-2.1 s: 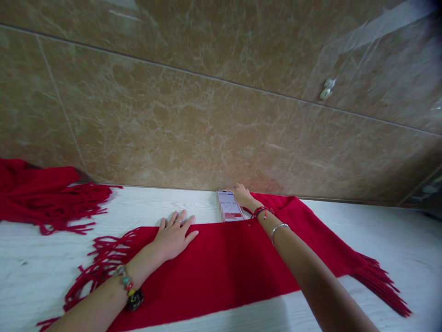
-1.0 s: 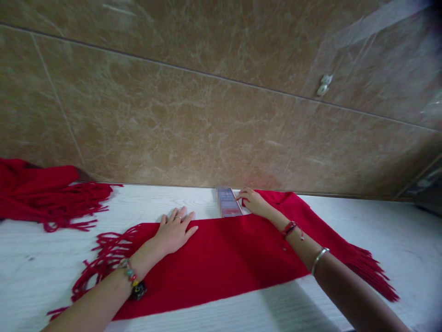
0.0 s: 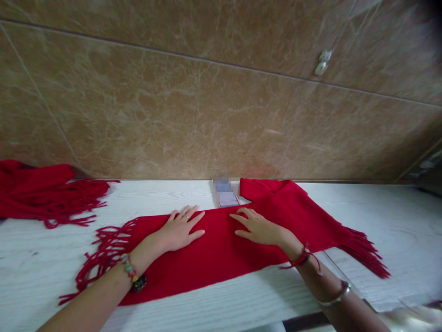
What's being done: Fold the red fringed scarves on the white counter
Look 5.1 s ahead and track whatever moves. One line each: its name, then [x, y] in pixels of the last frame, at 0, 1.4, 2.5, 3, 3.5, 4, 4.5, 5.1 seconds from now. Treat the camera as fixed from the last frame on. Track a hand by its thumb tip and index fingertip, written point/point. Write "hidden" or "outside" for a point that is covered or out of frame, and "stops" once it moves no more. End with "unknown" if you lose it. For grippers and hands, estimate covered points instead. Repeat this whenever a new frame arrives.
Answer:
right hand: [235, 232]/[229, 216] [241, 220]/[234, 211] [240, 197]/[230, 195] [244, 202]/[231, 198] [238, 196]/[228, 191] [242, 222]/[233, 210] [225, 247]/[216, 227] [233, 245]/[226, 226]

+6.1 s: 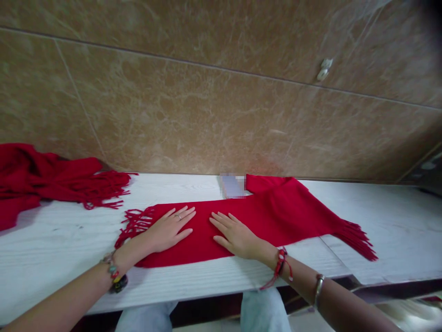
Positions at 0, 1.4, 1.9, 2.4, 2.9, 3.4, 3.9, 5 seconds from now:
left hand: [193, 230]/[197, 214] [210, 215]/[213, 204] [210, 215]/[213, 204] [210, 215]/[213, 205] [210, 215]/[213, 204] [210, 215]/[214, 204] [209, 216]/[212, 203] [208, 202]/[212, 193]
right hand: [215, 238]/[210, 219] [239, 206]/[232, 202] [231, 229]/[221, 217] [234, 220]/[224, 213] [242, 188]/[233, 185] [240, 192]/[234, 185] [231, 226]/[225, 210] [240, 185]/[231, 184]

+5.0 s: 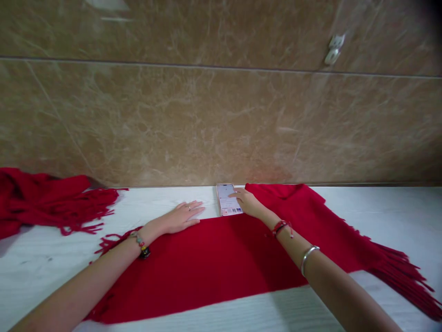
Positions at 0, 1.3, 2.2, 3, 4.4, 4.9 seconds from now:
left hand: [199, 221]/[205, 210] [202, 231]/[210, 217] stops
right hand: [238, 198]/[228, 197] [224, 248]/[216, 229] [241, 192]/[232, 192] [237, 192]/[225, 191] [237, 189]/[227, 188] [235, 190]/[225, 183]

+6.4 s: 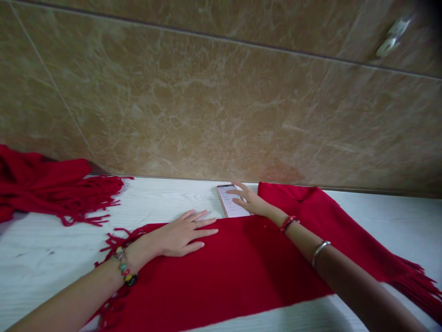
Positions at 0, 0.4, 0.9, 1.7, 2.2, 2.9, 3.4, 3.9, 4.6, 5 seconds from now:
red fringed scarf: [247, 263] [247, 263] [247, 263] [256, 272] [259, 280] stops
left hand: [202, 245]/[219, 233] [202, 245]/[218, 232] [202, 247]/[218, 233] [210, 265]/[225, 246] [200, 253]/[213, 229] [205, 285]/[219, 249] [207, 295]/[222, 254] [199, 305]/[222, 267] [191, 293]/[212, 263] [193, 246]/[204, 236]
right hand: [234, 198]/[227, 192] [231, 196]/[224, 198] [248, 192]/[239, 192] [258, 228]/[247, 219] [234, 307]/[222, 264] [240, 279]/[231, 247] [243, 286]/[232, 252] [269, 268]/[260, 242] [240, 298]/[227, 263] outside/[222, 321]

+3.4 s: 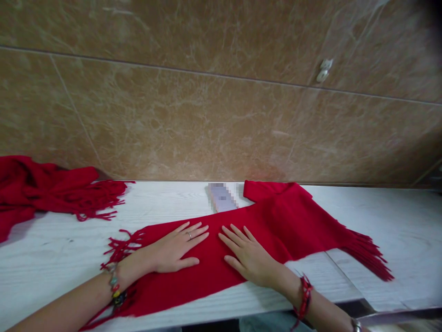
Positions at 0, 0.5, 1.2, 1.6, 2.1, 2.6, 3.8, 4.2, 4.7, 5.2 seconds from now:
left hand: [199, 264]/[211, 235] [193, 271]/[211, 243] [187, 265]/[204, 242] [188, 232]/[198, 225] [199, 221]/[201, 218] [206, 219]/[205, 221] [227, 221]/[229, 212] [227, 218]/[226, 202] [228, 207]/[224, 196] [208, 224]/[206, 223]
right hand: [227, 256]/[219, 233] [250, 245]/[243, 226] [225, 264]/[216, 242] [220, 287]/[210, 280] [224, 272]/[215, 269] [230, 269]/[228, 273] [238, 285]/[237, 289] [238, 284]/[236, 286] [237, 281]/[233, 279] [236, 276]/[237, 280]

